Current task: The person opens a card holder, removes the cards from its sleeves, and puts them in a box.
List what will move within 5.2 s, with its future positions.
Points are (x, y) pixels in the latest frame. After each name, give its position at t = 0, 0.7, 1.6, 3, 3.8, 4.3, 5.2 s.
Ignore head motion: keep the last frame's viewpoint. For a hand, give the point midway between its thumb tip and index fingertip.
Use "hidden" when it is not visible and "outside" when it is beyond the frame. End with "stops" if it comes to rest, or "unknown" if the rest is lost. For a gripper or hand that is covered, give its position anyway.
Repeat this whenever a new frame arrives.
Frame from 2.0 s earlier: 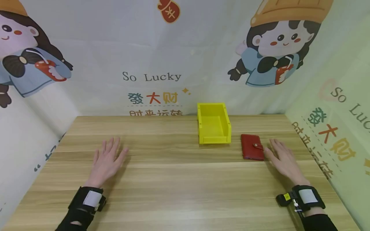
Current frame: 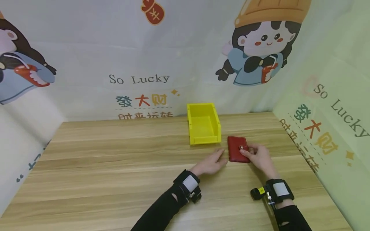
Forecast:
red card holder: (238, 150) (220, 159) (189, 172) (181, 174) stops
left hand: (218, 151) (204, 154) (176, 163) (169, 163) (172, 166) unknown
right hand: (234, 146) (216, 155) (188, 165) (177, 170) (180, 171) stops

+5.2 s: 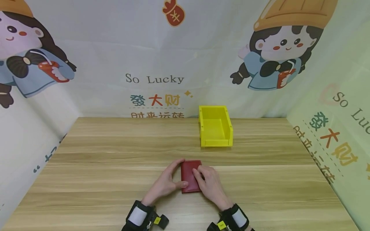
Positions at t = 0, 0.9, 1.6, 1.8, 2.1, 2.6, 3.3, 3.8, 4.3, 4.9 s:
left hand: (183, 167) (183, 167) (183, 167) (183, 167) (184, 167) (184, 169) (184, 168) (184, 165) (179, 165) (172, 167)
right hand: (191, 170) (203, 169) (205, 169) (201, 168) (195, 168) (197, 168) (194, 168) (187, 171) (185, 173) (189, 171)

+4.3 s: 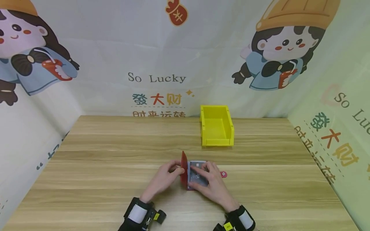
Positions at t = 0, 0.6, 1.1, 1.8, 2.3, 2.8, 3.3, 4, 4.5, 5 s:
black VIP card: (198, 175) (198, 175) (198, 175) (198, 175) (198, 175) (197, 175) (196, 175) (194, 174) (191, 174) (185, 172)
left hand: (180, 163) (173, 165) (168, 163) (178, 169) (184, 170) (185, 172) (184, 172) (181, 172) (179, 171) (175, 168)
right hand: (186, 171) (190, 170) (193, 165) stops

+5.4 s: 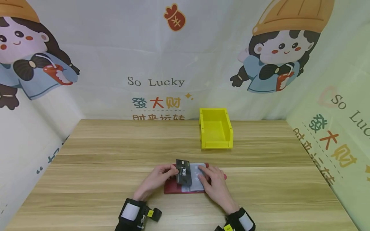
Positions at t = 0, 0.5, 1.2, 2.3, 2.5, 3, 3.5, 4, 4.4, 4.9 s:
black VIP card: (184, 172) (190, 173) (195, 173) (215, 134) (216, 130) (212, 128) (209, 132) (209, 133) stops
left hand: (174, 169) (179, 171) (182, 171) stops
right hand: (193, 168) (193, 170) (195, 171) (212, 133) (213, 126) (207, 124) (204, 131) stops

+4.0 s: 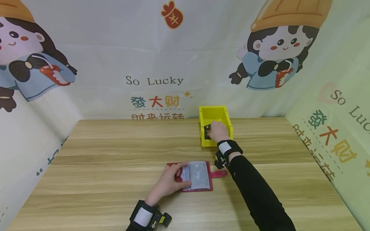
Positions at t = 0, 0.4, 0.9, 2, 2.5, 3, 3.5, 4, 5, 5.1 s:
left hand: (185, 170) (185, 170) (185, 170) (185, 170) (185, 170) (185, 170) (185, 170) (185, 170) (178, 165) (177, 164)
right hand: (205, 130) (204, 130) (205, 130) (190, 152) (194, 159) (191, 161) (192, 162) (194, 162) (192, 167) (191, 168)

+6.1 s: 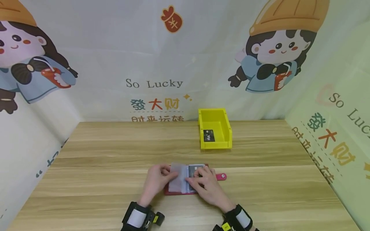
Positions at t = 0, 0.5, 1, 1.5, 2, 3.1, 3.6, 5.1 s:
black VIP card: (196, 178) (196, 178) (196, 178) (196, 178) (196, 178) (195, 179) (194, 179) (187, 178)
left hand: (172, 169) (169, 167) (174, 171) (182, 169) (183, 171) (184, 173) (184, 173) (177, 171)
right hand: (185, 179) (188, 170) (195, 166) stops

